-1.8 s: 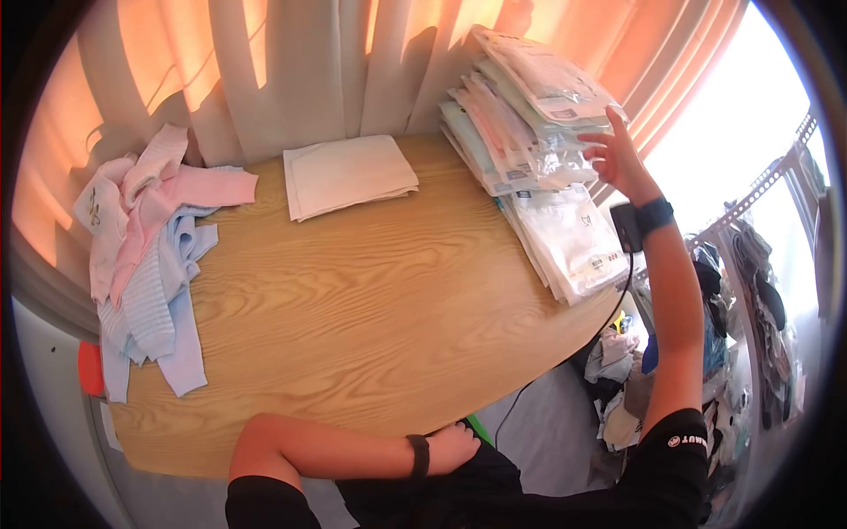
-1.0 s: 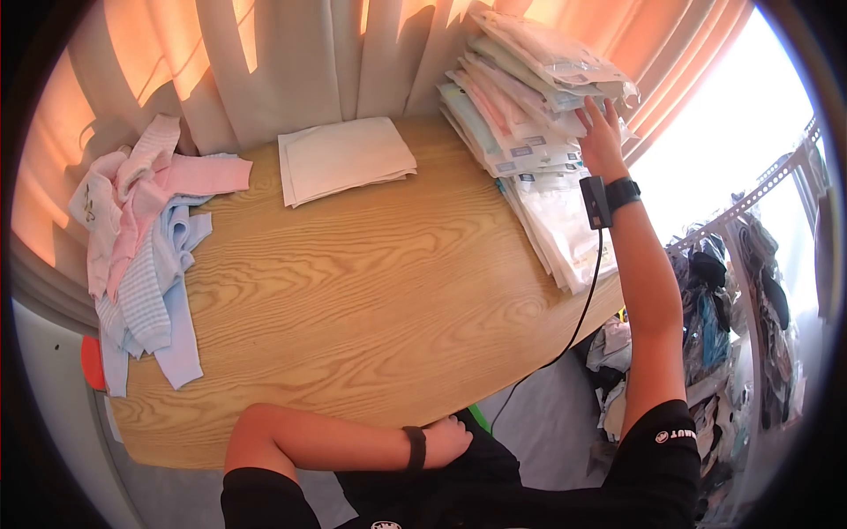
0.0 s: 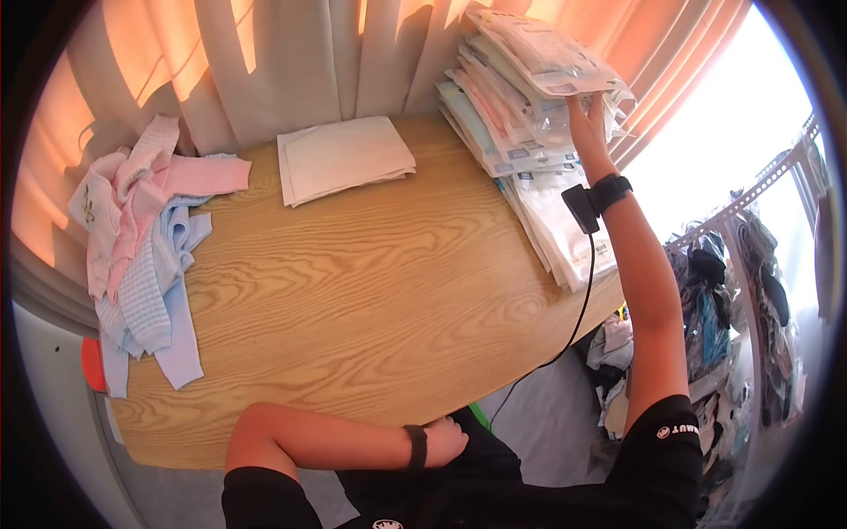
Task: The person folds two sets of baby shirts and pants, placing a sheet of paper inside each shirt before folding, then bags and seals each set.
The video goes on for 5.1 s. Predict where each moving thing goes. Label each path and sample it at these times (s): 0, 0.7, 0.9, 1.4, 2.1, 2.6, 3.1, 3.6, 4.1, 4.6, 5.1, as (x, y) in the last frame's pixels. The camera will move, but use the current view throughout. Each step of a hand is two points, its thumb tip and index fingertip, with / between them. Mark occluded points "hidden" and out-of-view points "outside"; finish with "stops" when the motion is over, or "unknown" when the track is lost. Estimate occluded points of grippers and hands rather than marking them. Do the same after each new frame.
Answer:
right hand: (565, 89)/(588, 75) (539, 69)/(553, 60) (537, 68)/(550, 58) (564, 70)/(576, 66) (572, 165)/(563, 171) (542, 145)/(538, 138) (560, 127)/(550, 122) (582, 143)/(572, 138) (577, 120)/(572, 123) (573, 113)/(572, 110) (556, 114)/(552, 111)

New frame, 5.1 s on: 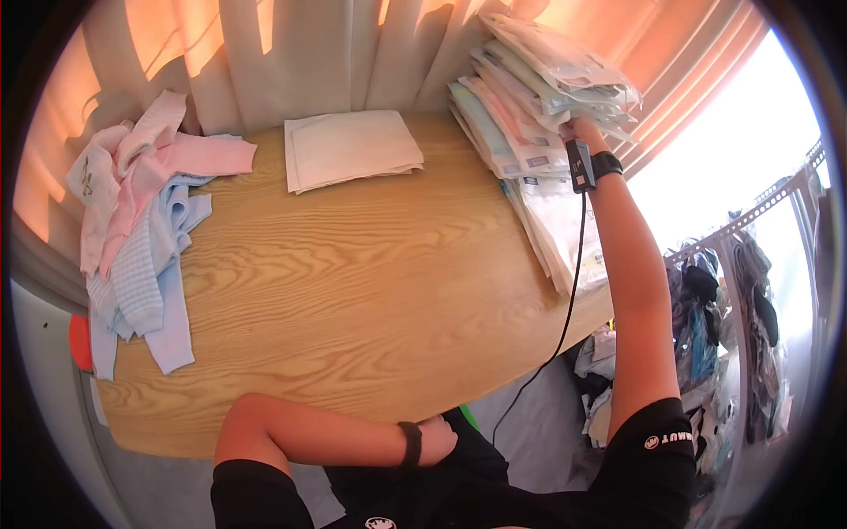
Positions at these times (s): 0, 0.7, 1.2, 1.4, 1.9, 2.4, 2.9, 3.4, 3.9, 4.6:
pink baby shirt with monkey print: (98, 185) (98, 185) (98, 185) (98, 185) (92, 180) (82, 202) (202, 392) (379, 418) (358, 324) (354, 281)
left hand: (433, 449)/(435, 441) (431, 448)/(435, 439) (479, 449)/(484, 442) (509, 436)/(517, 427) (128, 217)/(119, 193) unknown
right hand: (565, 122)/(561, 120) (605, 146)/(591, 152) (523, 275)/(522, 293) (494, 310)/(497, 326) (478, 325)/(482, 334) (478, 326)/(482, 334) (436, 465)/(450, 418) (531, 371)/(527, 347) (415, 385)/(406, 340) (422, 315)/(416, 275)

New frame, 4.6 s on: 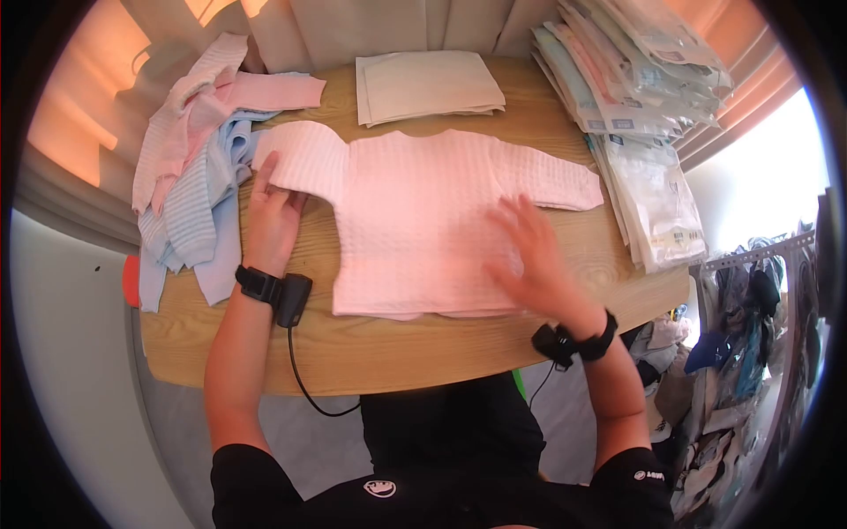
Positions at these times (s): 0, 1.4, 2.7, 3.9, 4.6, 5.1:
pink baby shirt with monkey print: (423, 222) (380, 225) (394, 257) (405, 240) (399, 244) (409, 250)
white paper sheet: (427, 86) (378, 88) (383, 192) (387, 211) stops
left hand: (288, 182)/(280, 155) (255, 170)/(284, 156) (296, 188)/(294, 160) (323, 193)/(316, 171) (329, 203)/(320, 173) (330, 198)/(324, 177)
right hand: (493, 264)/(492, 218) (427, 77)/(435, 77) (461, 195)/(471, 166) (503, 171)/(507, 155) (454, 205)/(448, 155) (469, 191)/(483, 150)

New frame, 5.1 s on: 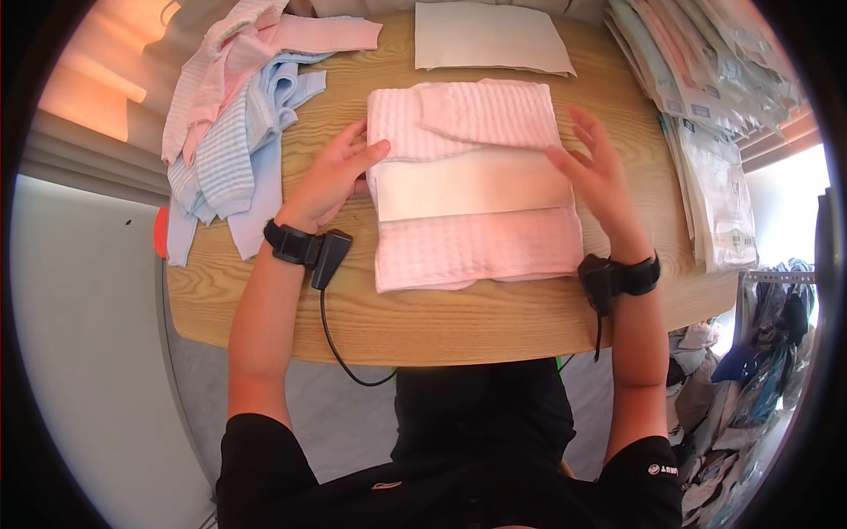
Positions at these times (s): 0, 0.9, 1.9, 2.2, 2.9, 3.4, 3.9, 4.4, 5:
pink baby shirt with monkey print: (474, 212) (470, 187) (470, 202) (482, 184) (477, 161) (477, 151) (488, 175) (487, 205) (471, 199)
white paper sheet: (470, 172) hidden hidden hidden hidden (471, 115) (510, 209) (481, 216) (469, 212)
left hand: (389, 146)/(381, 123) (362, 179)/(357, 170) (363, 199)/(374, 124) (371, 189)/(365, 111) (380, 168)/(395, 128) (356, 137)/(393, 141) (357, 134)/(397, 171) (381, 165)/(376, 155) (393, 191)/(387, 131)
right hand: (550, 154)/(564, 112) (557, 214)/(560, 184) (572, 256)/(541, 188) (562, 218)/(557, 147) (545, 178)/(546, 135) (560, 150)/(560, 129) (580, 142)/(584, 134) (551, 180)/(564, 131) (516, 180)/(493, 158)

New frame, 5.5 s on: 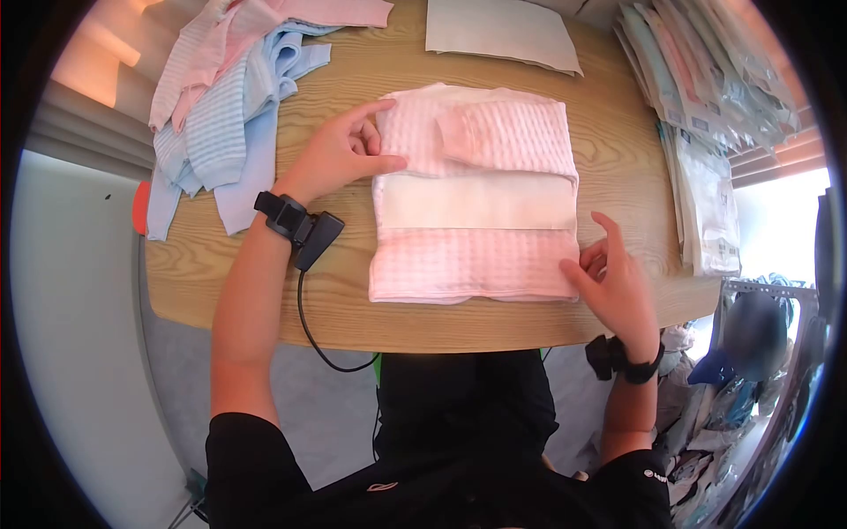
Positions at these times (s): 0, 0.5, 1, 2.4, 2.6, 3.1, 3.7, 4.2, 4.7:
pink baby shirt with monkey print: (474, 192) (479, 169) (484, 166) (553, 128) (553, 128) (553, 128) (571, 298) (605, 367) (600, 363)
printed plastic zip bag: (705, 202) (705, 202) (705, 202) (490, 298) (484, 309) (97, 349) (328, 225) (487, 232) (511, 237)
left hand: (401, 166)/(393, 110) (403, 167)/(396, 113) (396, 161)/(396, 115) (413, 284)/(419, 243) (404, 329)/(410, 278) (150, 411)/(120, 383) (362, 312)/(363, 283) (518, 321)/(531, 298) (533, 345)/(553, 321)
right hand: (571, 272)/(587, 220) (579, 275)/(605, 196) (458, 317)/(468, 236) (495, 471)/(495, 479) (487, 476)/(483, 479) (520, 133)/(512, 73) (613, 302)/(611, 260) (631, 381)/(637, 337) (627, 375)/(636, 327)

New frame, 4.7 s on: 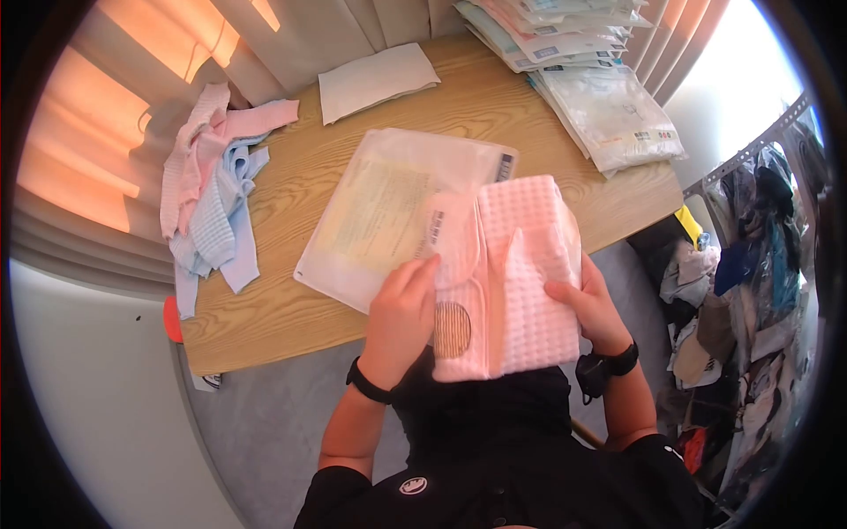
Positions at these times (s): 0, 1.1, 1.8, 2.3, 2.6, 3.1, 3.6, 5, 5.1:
pink baby shirt with monkey print: (507, 280) (411, 222) (463, 164) (469, 163) (469, 163) hidden hidden hidden hidden
printed plastic zip bag: (397, 218) (414, 214) (473, 165) (490, 168) stops
light pink baby pants: (189, 136) (189, 136) (189, 136) (182, 139) (177, 115) (273, 208) (360, 234) (372, 272) (371, 276)
left hand: (428, 283)/(434, 258) (458, 279)/(459, 258) (271, 131)/(268, 119) (207, 134)/(196, 123) (165, 129)/(136, 107) (113, 233)/(151, 148) (169, 404)/(134, 215) (327, 313)/(295, 289) (329, 317)/(293, 293)
right hand: (549, 284)/(547, 242) (471, 271)/(468, 258) (508, 238)/(512, 207) (510, 245)/(515, 232) (515, 249)/(522, 234) (403, 429)/(382, 350) (460, 225)/(427, 187) (405, 240)/(407, 189) (401, 250)/(409, 202)

